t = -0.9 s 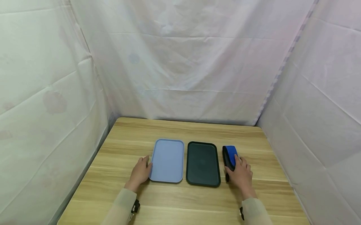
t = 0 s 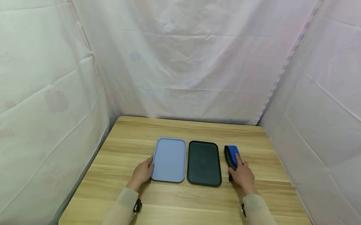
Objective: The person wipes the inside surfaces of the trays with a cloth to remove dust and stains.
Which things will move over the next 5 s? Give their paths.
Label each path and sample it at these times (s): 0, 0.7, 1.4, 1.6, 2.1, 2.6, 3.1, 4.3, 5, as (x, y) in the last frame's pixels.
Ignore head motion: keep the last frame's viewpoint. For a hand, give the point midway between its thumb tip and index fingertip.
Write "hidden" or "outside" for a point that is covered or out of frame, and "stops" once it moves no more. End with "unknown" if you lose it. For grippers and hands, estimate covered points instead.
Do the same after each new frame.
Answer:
blue cloth with black trim: (233, 162) (233, 161) (233, 160) (232, 159) (228, 156) (215, 153) (204, 153) (185, 153) (180, 152)
right hand: (235, 161) (236, 161) (236, 160) (235, 159) (231, 155) (218, 153) (206, 153) (185, 150) (180, 151)

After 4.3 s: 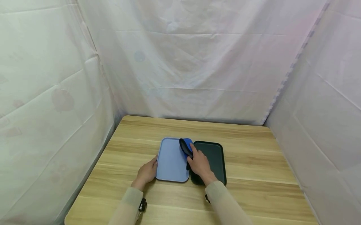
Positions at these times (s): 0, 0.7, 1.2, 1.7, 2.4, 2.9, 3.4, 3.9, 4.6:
blue cloth with black trim: (188, 153) (184, 152) (183, 152) (183, 152) (179, 151) (176, 151) (173, 151) (171, 151) (168, 153)
right hand: (189, 150) (184, 151) (182, 151) (181, 151) (178, 150) (175, 150) (172, 149) (169, 149) (166, 151)

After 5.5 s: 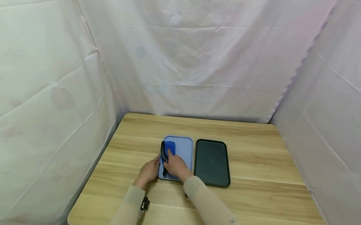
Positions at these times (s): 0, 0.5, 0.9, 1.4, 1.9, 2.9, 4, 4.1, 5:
blue cloth with black trim: (168, 157) (167, 162) (166, 165) (166, 168) (166, 170) (168, 171) (176, 172) (177, 172) (181, 172)
right hand: (166, 156) (164, 162) (164, 165) (163, 168) (162, 171) (167, 172) (175, 173) (176, 173) (180, 174)

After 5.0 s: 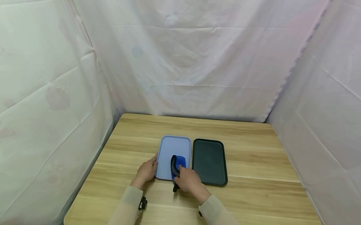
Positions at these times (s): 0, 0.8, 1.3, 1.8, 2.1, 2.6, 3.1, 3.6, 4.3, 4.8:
blue cloth with black trim: (179, 171) (181, 169) (182, 166) (183, 162) (183, 160) (183, 157) (184, 152) (183, 150) (181, 149) (177, 148)
right hand: (178, 173) (180, 170) (181, 167) (182, 162) (182, 160) (182, 156) (182, 153) (182, 150) (180, 149) (176, 148)

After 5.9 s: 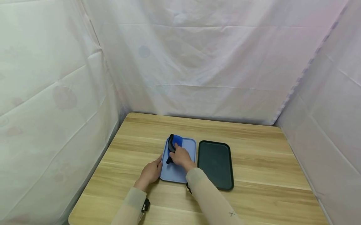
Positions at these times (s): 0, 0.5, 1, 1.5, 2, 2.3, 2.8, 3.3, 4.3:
blue cloth with black trim: (174, 149) (172, 150) (171, 152) (170, 155) (169, 159) (169, 161) (169, 163) (169, 164) (174, 166)
right hand: (173, 148) (171, 149) (169, 151) (168, 155) (167, 159) (167, 161) (166, 163) (168, 164) (174, 166)

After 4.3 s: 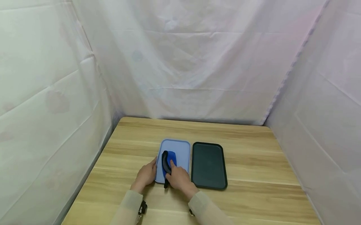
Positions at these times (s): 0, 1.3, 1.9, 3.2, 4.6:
blue cloth with black trim: (169, 167) (177, 168) (180, 166) (182, 157) (180, 153)
right hand: (168, 168) (177, 169) (180, 167) (181, 157) (179, 153)

